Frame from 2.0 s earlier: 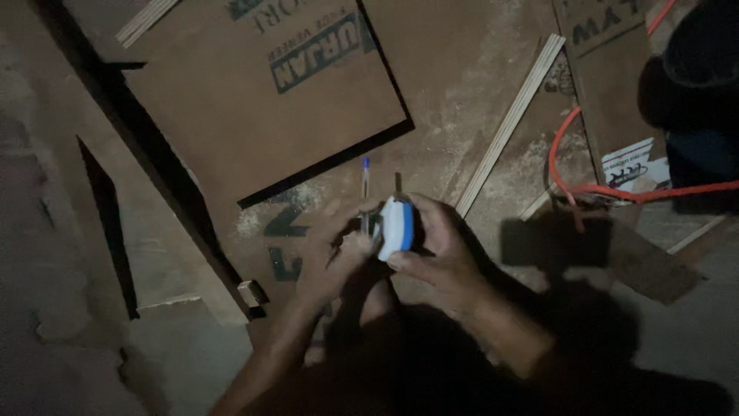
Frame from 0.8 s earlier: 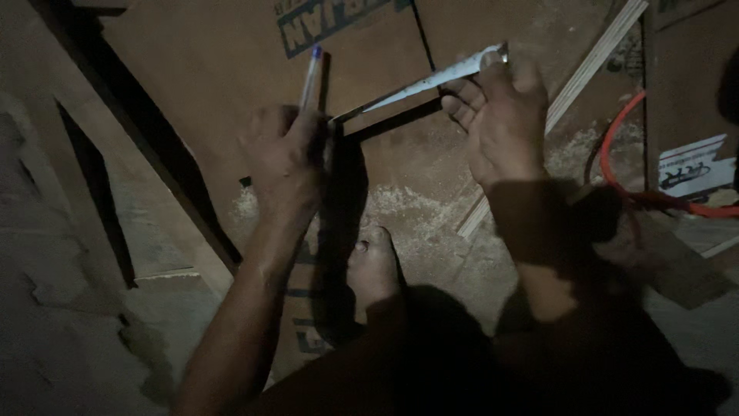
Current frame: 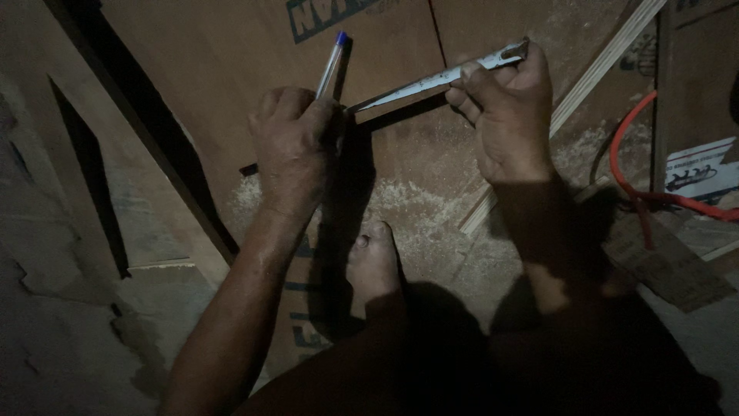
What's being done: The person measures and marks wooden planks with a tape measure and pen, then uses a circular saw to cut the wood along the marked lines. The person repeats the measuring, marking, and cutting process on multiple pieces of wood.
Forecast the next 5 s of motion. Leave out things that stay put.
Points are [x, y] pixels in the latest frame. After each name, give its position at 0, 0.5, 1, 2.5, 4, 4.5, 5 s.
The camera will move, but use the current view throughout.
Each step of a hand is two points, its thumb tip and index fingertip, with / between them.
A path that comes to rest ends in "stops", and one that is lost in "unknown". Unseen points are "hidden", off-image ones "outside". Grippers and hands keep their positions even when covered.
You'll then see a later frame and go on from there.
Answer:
white and blue tape measure: [406, 91] [407, 94] [410, 92] [427, 88] stops
blue ballpoint pen: [330, 67] [333, 69] [311, 39] [347, 120] [371, 142] stops
left hand: [343, 114]/[335, 107] [341, 117]/[334, 108] [337, 110]/[332, 60] [385, 125]/[357, 102] [396, 128]/[386, 121] stops

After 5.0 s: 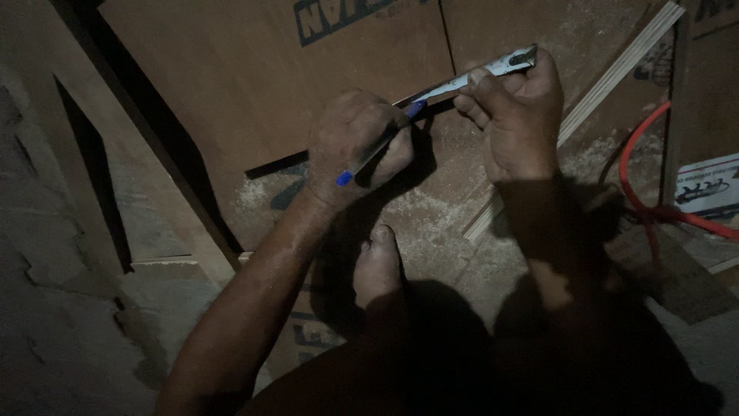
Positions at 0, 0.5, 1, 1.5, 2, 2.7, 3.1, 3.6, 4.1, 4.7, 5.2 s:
white and blue tape measure: [439, 88] [438, 90] [438, 89] [437, 90] [437, 89] [446, 66] outside outside outside outside outside
blue ballpoint pen: [380, 143] [378, 145] [378, 146] [378, 145] [379, 147] [363, 99] outside outside outside outside outside
left hand: [404, 131]/[395, 124] [405, 133]/[396, 126] [405, 133]/[397, 129] [405, 133]/[397, 126] [400, 135]/[391, 132] [375, 110]/[376, 91] outside outside outside outside outside
right hand: [476, 71]/[499, 57] [477, 71]/[499, 57] [476, 71]/[496, 56] [477, 74]/[498, 56] [477, 76]/[498, 56] [483, 45]/[514, 20] outside outside outside outside outside

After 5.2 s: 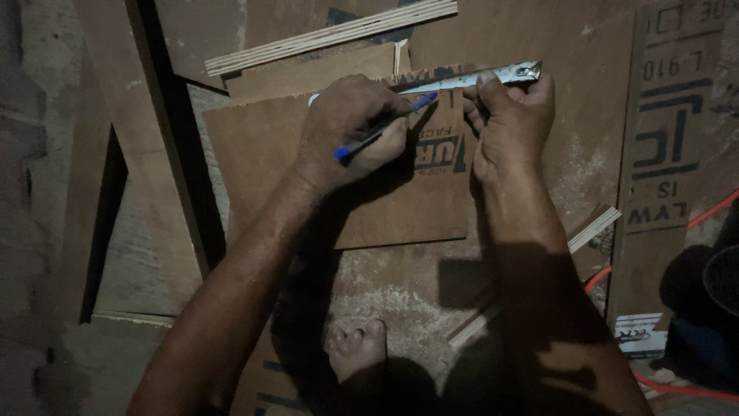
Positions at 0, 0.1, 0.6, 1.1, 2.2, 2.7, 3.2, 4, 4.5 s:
white and blue tape measure: [436, 84] [436, 85] [435, 84] [435, 86] [432, 83] [429, 82] [427, 253] [478, 398] [478, 398]
blue ballpoint pen: [386, 126] [387, 128] [391, 125] [392, 125] [388, 123] [386, 118] [341, 267] [439, 399] [439, 399]
long wooden plank with crosspiece (T-square): [143, 144] [143, 144] [143, 144] [143, 144] [143, 144] [143, 144] [143, 144] [176, 157] [304, 164]
plywood panel printed URJAN: [358, 187] [358, 187] [358, 187] [358, 187] [358, 187] [358, 187] [358, 187] [358, 187] [380, 159]
left hand: [403, 123]/[398, 110] [405, 123]/[399, 112] [413, 122]/[401, 112] [416, 126]/[400, 114] [410, 122]/[396, 113] [410, 120]/[398, 110] [357, 267]/[354, 259] [231, 242]/[155, 206] [319, 198]/[250, 152]
right hand: [487, 75]/[510, 64] [486, 75]/[509, 65] [486, 76]/[509, 65] [488, 78]/[506, 67] [481, 74]/[500, 62] [478, 72]/[497, 63] [495, 247]/[518, 237] [460, 266]/[479, 231] [446, 202]/[457, 169]

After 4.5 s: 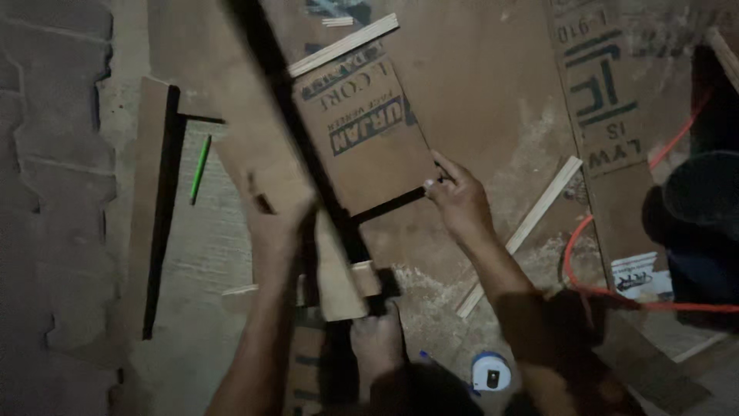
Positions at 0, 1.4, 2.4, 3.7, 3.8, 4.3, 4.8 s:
long wooden plank with crosspiece (T-square): [268, 144] [335, 109] [313, 114] [341, 107] [341, 108] [355, 115] [361, 118]
plywood panel printed URJAN: [352, 148] [319, 173] stops
left hand: [311, 194]/[251, 164] [291, 92]/[261, 49] [287, 83]/[262, 44] [297, 76]/[277, 44] [299, 77]/[278, 47] [300, 80]/[280, 55] [298, 80]/[277, 61]
right hand: [429, 183]/[436, 153] [412, 222]/[427, 198] [416, 229]/[427, 205] [415, 232]/[427, 207] [414, 232]/[426, 209] [413, 229]/[423, 201] [412, 222]/[425, 200]

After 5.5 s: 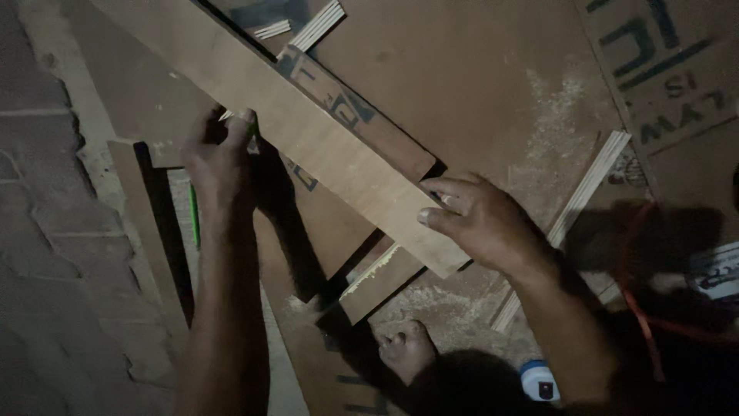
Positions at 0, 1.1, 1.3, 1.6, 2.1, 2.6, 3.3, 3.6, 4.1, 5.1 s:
long wooden plank with crosspiece (T-square): [306, 133] [306, 135] [305, 132] [299, 121] [297, 118] [299, 120] [300, 115] [302, 117] stops
left hand: [247, 112]/[228, 102] [249, 109]/[230, 94] [250, 110]/[229, 98] [247, 106]/[230, 94] [246, 106]/[222, 87] [249, 102]/[228, 82] [246, 98]/[219, 79] [248, 95]/[225, 75] [249, 99]/[229, 84] [250, 95]/[220, 78]

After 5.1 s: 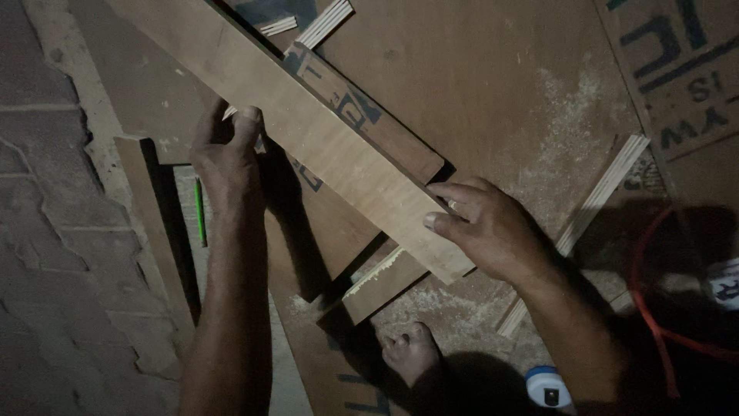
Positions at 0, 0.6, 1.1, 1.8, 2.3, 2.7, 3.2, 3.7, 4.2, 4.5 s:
long wooden plank with crosspiece (T-square): [312, 135] [312, 130] [303, 114] [319, 124] [319, 127] [313, 127] [309, 120] [312, 116] [311, 118] [304, 116]
left hand: [256, 111]/[227, 94] [262, 113]/[250, 104] [365, 191]/[273, 110] [360, 193]/[280, 110] [362, 193]/[275, 100] [361, 190]/[271, 96] [363, 188]/[273, 101] stops
right hand: [428, 223]/[437, 194] [430, 216]/[436, 189] [421, 207]/[434, 173] [416, 214]/[428, 182] [416, 212]/[427, 183] [416, 211]/[422, 186] [419, 207]/[424, 183] [420, 205]/[425, 182] [419, 206]/[423, 184] [411, 201]/[428, 162]

